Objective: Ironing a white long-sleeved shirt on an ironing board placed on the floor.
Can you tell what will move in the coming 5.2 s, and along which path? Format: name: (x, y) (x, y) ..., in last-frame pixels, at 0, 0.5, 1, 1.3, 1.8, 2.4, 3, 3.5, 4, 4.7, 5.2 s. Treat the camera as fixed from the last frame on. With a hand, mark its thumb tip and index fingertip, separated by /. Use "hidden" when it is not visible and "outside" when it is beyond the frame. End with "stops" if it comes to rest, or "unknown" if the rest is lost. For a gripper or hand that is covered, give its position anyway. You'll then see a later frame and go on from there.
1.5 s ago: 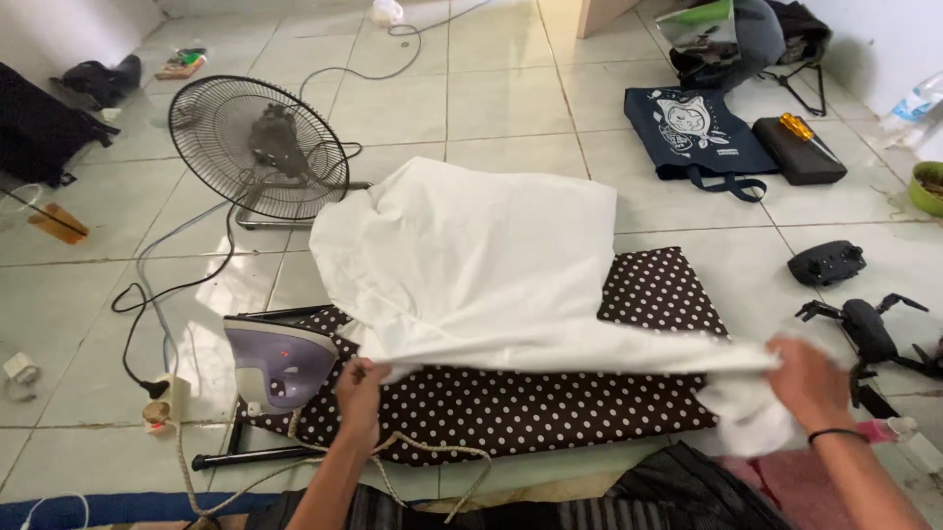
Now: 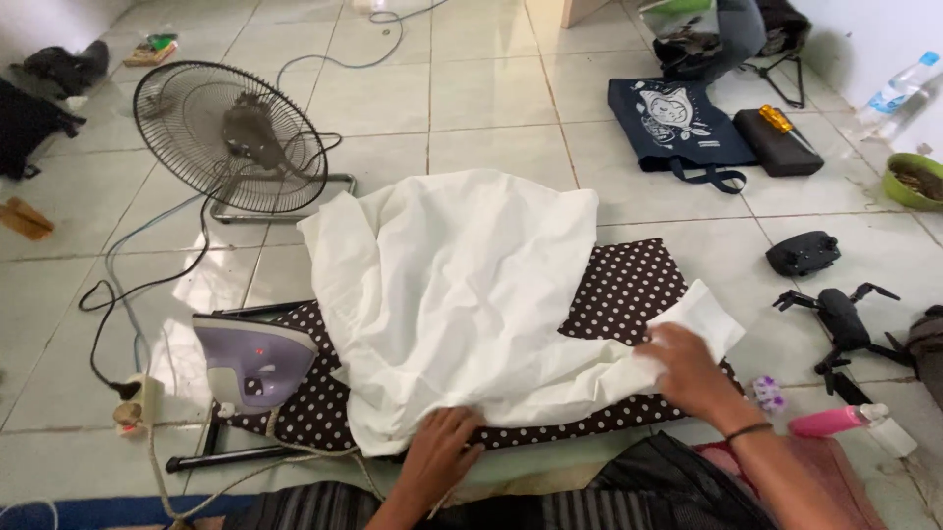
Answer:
white long-sleeved shirt: (464, 309) (452, 286) (455, 259) (474, 262) (451, 301) (449, 297) (449, 308) (444, 314) (442, 310) (439, 298) (444, 300)
left hand: (479, 446)/(479, 421) (446, 384)/(447, 377) (368, 311)/(377, 295) (379, 338)/(392, 321) (375, 417)/(383, 406) (471, 342)/(463, 327) (423, 448)/(416, 429) (430, 437)/(433, 421) (421, 458)/(424, 448) (361, 423)/(337, 400) (390, 354)/(373, 348)
right hand: (662, 359)/(640, 334) (680, 364)/(662, 344) (711, 293)/(710, 282) (713, 304)/(700, 290) (722, 386)/(707, 367) (632, 340)/(629, 321) (635, 335)/(637, 307) (544, 446)/(530, 400) (536, 412)/(536, 412) (529, 319)/(521, 310) (566, 390)/(560, 365)

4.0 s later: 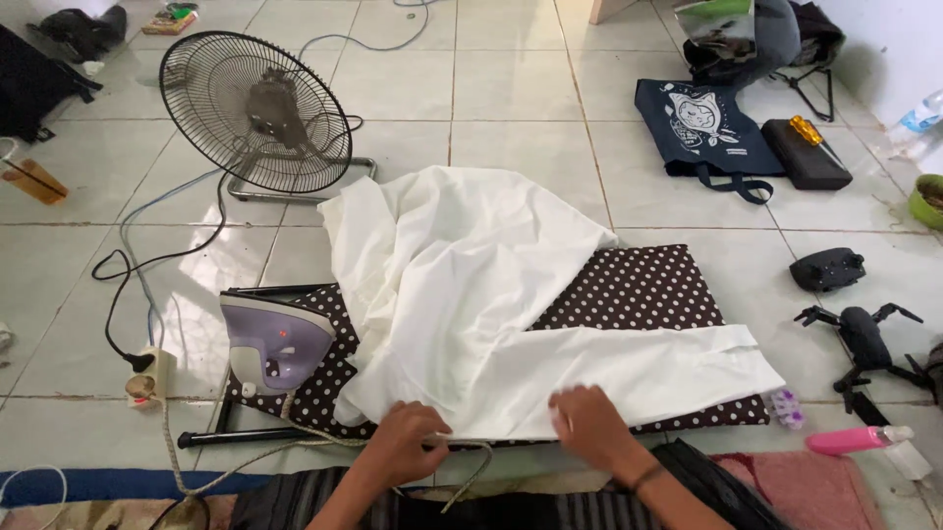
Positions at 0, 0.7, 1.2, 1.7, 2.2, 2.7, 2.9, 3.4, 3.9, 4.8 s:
white long-sleeved shirt: (469, 302) (465, 289) (470, 292) (474, 297) (501, 294) (502, 234) (569, 176) (802, 111) (688, 344) (676, 347)
left hand: (441, 448)/(444, 438) (381, 409)/(359, 384) (416, 343)/(398, 335) (389, 386)/(369, 376) (459, 335)/(469, 315) (482, 302)/(481, 308) (413, 233)/(409, 224) (340, 129)/(354, 109) (406, 353)/(396, 350) (394, 406)/(374, 383)
right hand: (557, 411)/(556, 411) (554, 317)/(546, 307) (587, 391)/(581, 365) (580, 388)/(578, 354) (460, 317)/(452, 295) (530, 142)/(551, 113) (681, 105)/(710, 96) (851, 37)/outside (692, 290)/(712, 241) (658, 414)/(672, 387)

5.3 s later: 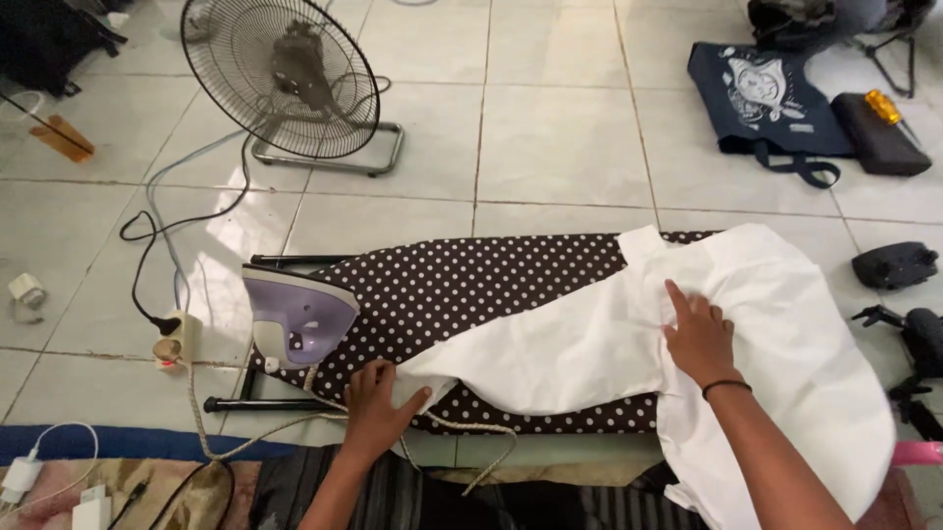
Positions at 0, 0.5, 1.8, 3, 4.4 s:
white long-sleeved shirt: (707, 339) (738, 331) (725, 343) (703, 339) (710, 343)
left hand: (425, 396)/(396, 369) (391, 318)/(400, 310) (390, 321)/(382, 288) (412, 400)/(401, 367) (408, 398)/(403, 369)
right hand: (664, 329)/(671, 284) (764, 270)/(770, 267) (727, 325)/(767, 286) (634, 416)/(647, 375) (633, 425)/(644, 380)

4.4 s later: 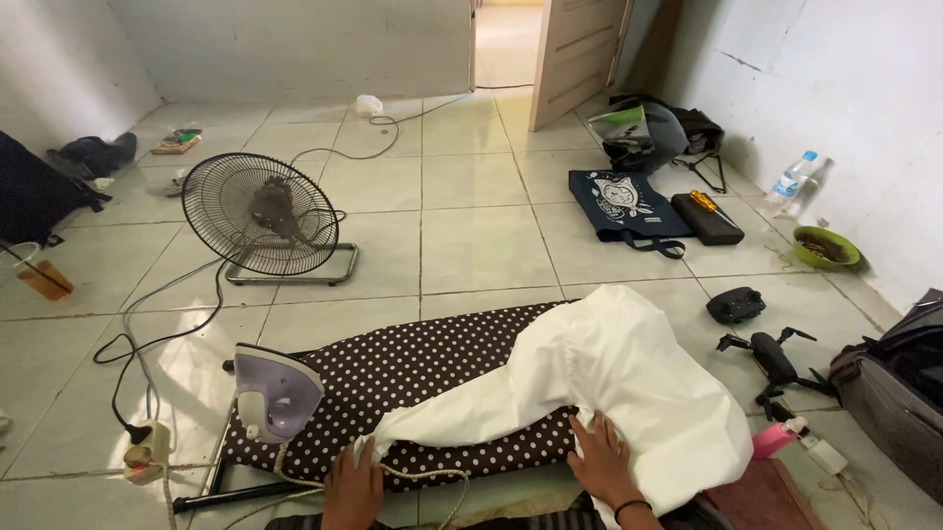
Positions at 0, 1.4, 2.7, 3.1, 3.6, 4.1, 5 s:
left hand: (376, 466)/(370, 442) (399, 401)/(390, 374) (385, 385)/(379, 366) (385, 365)/(390, 343) (385, 405)/(392, 396) (401, 395)/(396, 384) (314, 453)/(298, 456)
right hand: (570, 457)/(573, 417) (583, 303)/(585, 272) (579, 337)/(566, 314) (569, 320)/(566, 288) (637, 378)/(607, 346) (583, 416)/(589, 365) (544, 420)/(545, 385)

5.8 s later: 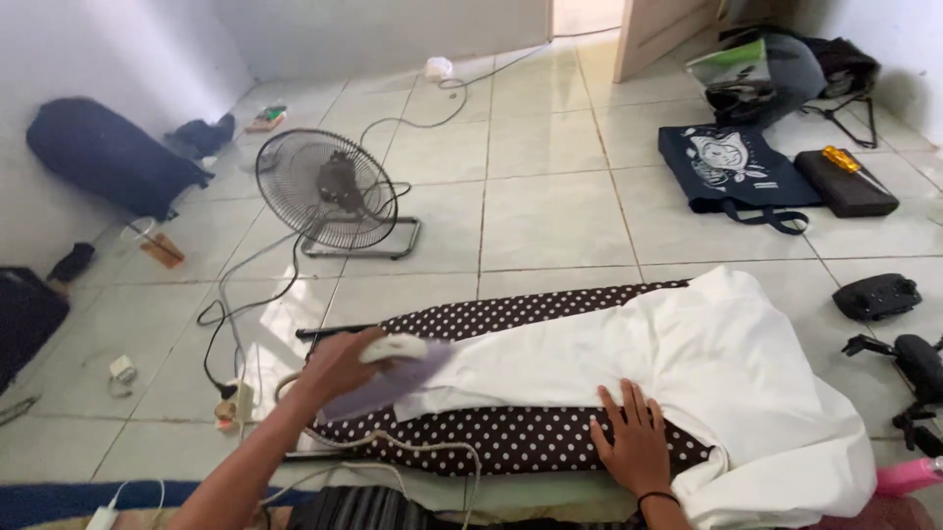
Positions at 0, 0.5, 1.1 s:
purple and white iron: (386, 375) (520, 370) (578, 345)
left hand: (392, 363)/(384, 337) (529, 360)/(514, 342) (585, 340)/(562, 329)
right hand: (595, 425)/(603, 387) (596, 424)/(619, 382) (600, 420)/(632, 377)

